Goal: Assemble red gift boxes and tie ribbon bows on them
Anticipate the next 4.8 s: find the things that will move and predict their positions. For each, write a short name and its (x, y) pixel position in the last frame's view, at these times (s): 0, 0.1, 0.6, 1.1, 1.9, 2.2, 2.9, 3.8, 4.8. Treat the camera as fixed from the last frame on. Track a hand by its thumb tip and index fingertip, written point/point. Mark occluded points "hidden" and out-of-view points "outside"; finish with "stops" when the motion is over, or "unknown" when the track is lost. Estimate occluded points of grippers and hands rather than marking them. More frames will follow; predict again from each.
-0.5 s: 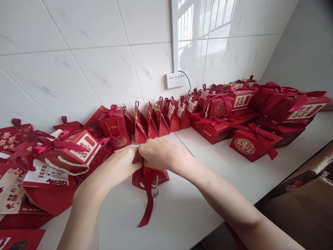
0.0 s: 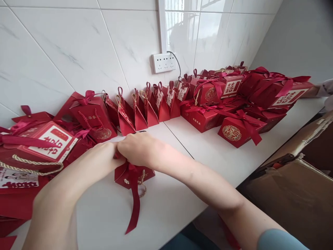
red gift box with gold rope handle: (134, 174) (135, 174) (144, 176) (146, 176) (143, 175) (135, 175) (135, 173) (135, 173) (126, 170)
red satin ribbon: (133, 177) (134, 177) hidden hidden (131, 226) (131, 172) (136, 164) (132, 161) (127, 151)
right hand: (130, 151)/(129, 158) (133, 150)/(133, 158) (137, 168)/(127, 168) (140, 169)/(134, 168) (142, 165)/(139, 168) (141, 150)/(139, 159) (145, 145)/(144, 152) (145, 148)/(146, 155) (143, 144)/(145, 155)

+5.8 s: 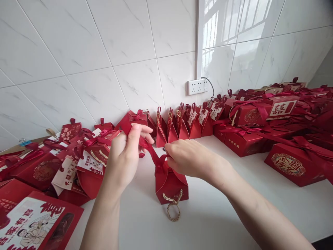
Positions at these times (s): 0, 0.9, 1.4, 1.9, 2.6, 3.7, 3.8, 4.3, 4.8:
red gift box with gold rope handle: (171, 183) (171, 185) (164, 208) (169, 210) (173, 211) (173, 219) (171, 219) (163, 216) (171, 211)
red satin ribbon: (157, 159) (151, 145) (155, 160) (156, 139) (162, 131) (162, 141) (161, 143) (157, 147) (163, 148)
left hand: (140, 124)/(151, 134) (141, 140)/(143, 129) (142, 127)/(143, 126) (141, 128)/(145, 135) (157, 135)/(159, 143) (162, 133)/(172, 142) (158, 131)/(166, 139) (156, 130)/(161, 140) (157, 134)/(166, 138)
right hand: (176, 157)/(177, 163) (169, 160)/(171, 161) (164, 161)/(163, 159) (168, 139)/(173, 139) (171, 128)/(173, 122) (168, 139)/(175, 116) (166, 153)/(174, 137) (165, 158)/(168, 156) (168, 151)/(172, 150)

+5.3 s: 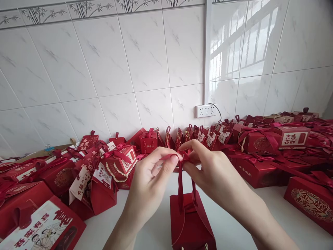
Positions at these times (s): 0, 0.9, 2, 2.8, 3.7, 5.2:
red gift box with gold rope handle: (190, 224) (184, 228) (191, 229) (189, 230) (194, 237) (182, 232)
red satin ribbon: (183, 160) (182, 162) (192, 163) (192, 157) (195, 204) (181, 220)
left hand: (176, 156)/(182, 158) (171, 155)/(178, 161) (188, 164)/(201, 164) (179, 158)/(191, 160) (152, 187)/(148, 191) (160, 245)/(160, 249)
right hand: (189, 161)/(180, 154) (186, 154)/(185, 141) (192, 146)/(197, 142) (206, 137)/(208, 135) (326, 217)/outside (201, 217)/(210, 221)

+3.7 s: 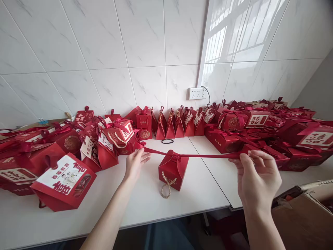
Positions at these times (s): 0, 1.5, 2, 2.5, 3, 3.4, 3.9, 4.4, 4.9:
red gift box with gold rope handle: (173, 171) (166, 172) stops
red satin ribbon: (176, 155) (166, 167) stops
left hand: (147, 148)/(144, 152) (152, 177)/(152, 181) (153, 178)/(154, 182) (152, 173)/(151, 179) (153, 171)/(154, 178) (153, 172)/(152, 178) (153, 172)/(152, 178) (154, 172)/(155, 178) (154, 172)/(156, 178)
right hand: (241, 152)/(251, 154) (179, 163)/(185, 168) (182, 170)/(185, 175) (184, 169)/(188, 174) (183, 172)/(187, 175) stops

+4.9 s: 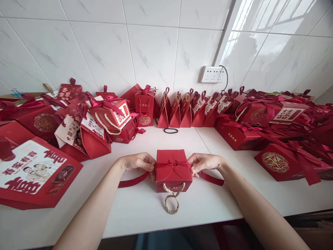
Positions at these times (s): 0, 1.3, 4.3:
red gift box with gold rope handle: (173, 171) (173, 170) (161, 158)
red satin ribbon: (173, 164) (167, 163) (144, 168)
left hand: (155, 170)/(156, 176) (154, 167)/(154, 162) unknown
right hand: (192, 174)/(193, 176) (179, 152)/(174, 157) (169, 152)/(168, 158)

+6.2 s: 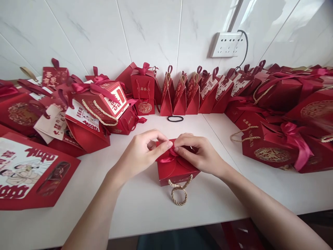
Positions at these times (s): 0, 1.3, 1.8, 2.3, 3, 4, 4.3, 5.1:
red satin ribbon: (171, 152) (170, 151) (171, 152) (172, 150) (172, 147) (172, 145) (172, 145) (171, 148)
left hand: (172, 142)/(168, 148) (165, 160)/(155, 167) (163, 149)/(172, 153) (171, 143)/(175, 142) (169, 146)/(171, 149) (171, 144)/(166, 148) stops
right hand: (175, 148)/(172, 156) (171, 151)/(172, 152) (171, 151)/(170, 154) (171, 154)/(171, 160) (173, 148)/(172, 151) (174, 147)/(175, 149) (174, 147)/(177, 145) (181, 148)/(179, 153)

